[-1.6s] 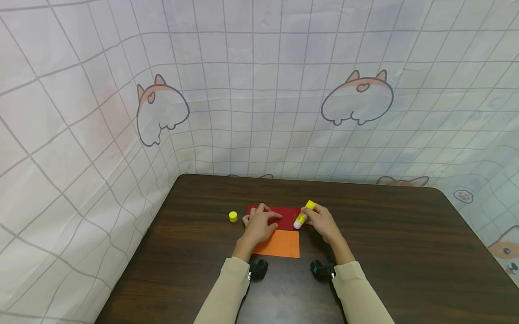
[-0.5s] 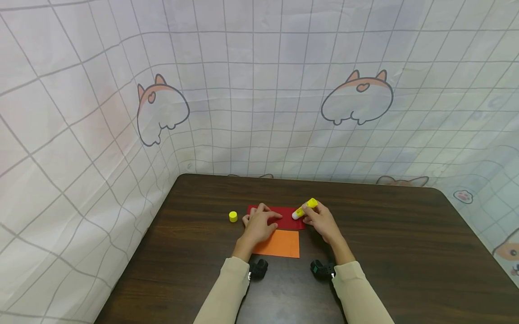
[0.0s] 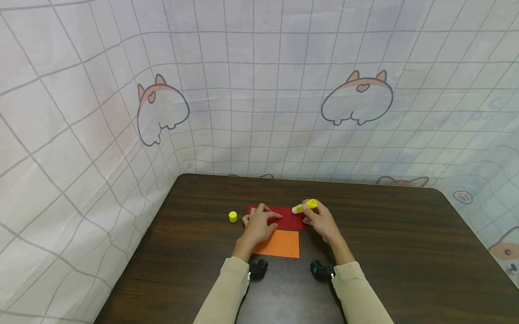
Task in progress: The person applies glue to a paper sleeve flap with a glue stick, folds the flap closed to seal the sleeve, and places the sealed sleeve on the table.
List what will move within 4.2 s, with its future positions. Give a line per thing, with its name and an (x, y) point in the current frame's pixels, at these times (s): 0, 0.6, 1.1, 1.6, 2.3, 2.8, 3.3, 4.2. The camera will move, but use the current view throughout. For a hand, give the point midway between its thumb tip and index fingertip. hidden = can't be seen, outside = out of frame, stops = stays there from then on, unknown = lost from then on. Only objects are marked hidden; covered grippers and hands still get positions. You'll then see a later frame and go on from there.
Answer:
yellow glue stick: (305, 207) (305, 206) (304, 206) (303, 207) (303, 209) (303, 210) (307, 207) (318, 200)
right hand: (300, 203) (300, 203) (299, 203) (299, 204) (300, 205) (300, 206) (304, 202) (316, 194)

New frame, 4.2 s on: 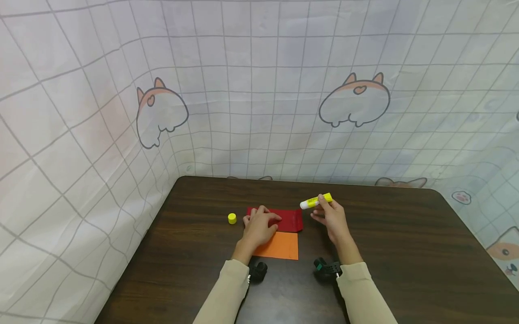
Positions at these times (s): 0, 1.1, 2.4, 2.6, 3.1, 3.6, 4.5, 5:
yellow glue stick: (316, 202) (326, 205) stops
left hand: (279, 220) (296, 215) (302, 217) (301, 216) (298, 215) (295, 215) (293, 219) (292, 222)
right hand: (315, 196) (326, 200) stops

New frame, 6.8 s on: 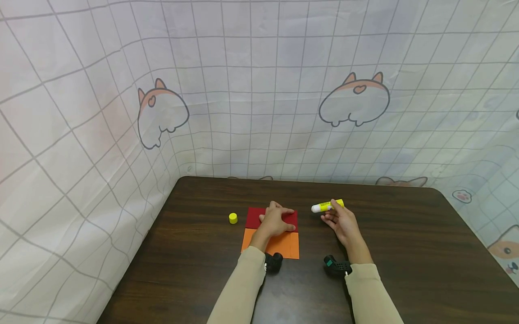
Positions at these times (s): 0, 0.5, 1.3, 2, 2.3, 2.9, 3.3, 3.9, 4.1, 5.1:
yellow glue stick: (328, 206) (328, 206) (326, 208) (324, 210) (324, 210) (318, 209) (313, 208) (304, 206) (300, 207) (294, 208)
left hand: (293, 217) (293, 217) (293, 217) (291, 215) (288, 214) (283, 211) (281, 209) (284, 206) stops
right hand: (327, 201) (327, 201) (326, 202) (324, 204) (324, 204) (319, 206) (314, 205) (305, 203) (302, 204) (298, 205)

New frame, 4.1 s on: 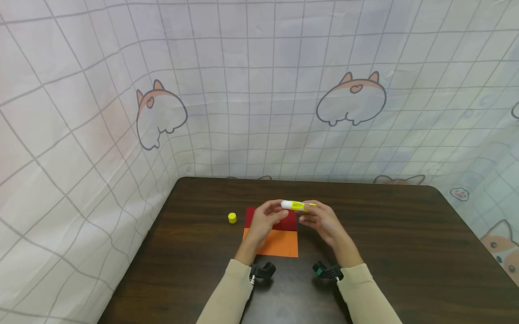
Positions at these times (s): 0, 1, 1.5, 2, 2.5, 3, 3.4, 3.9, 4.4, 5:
yellow glue stick: (298, 206) (292, 207) (288, 205) stops

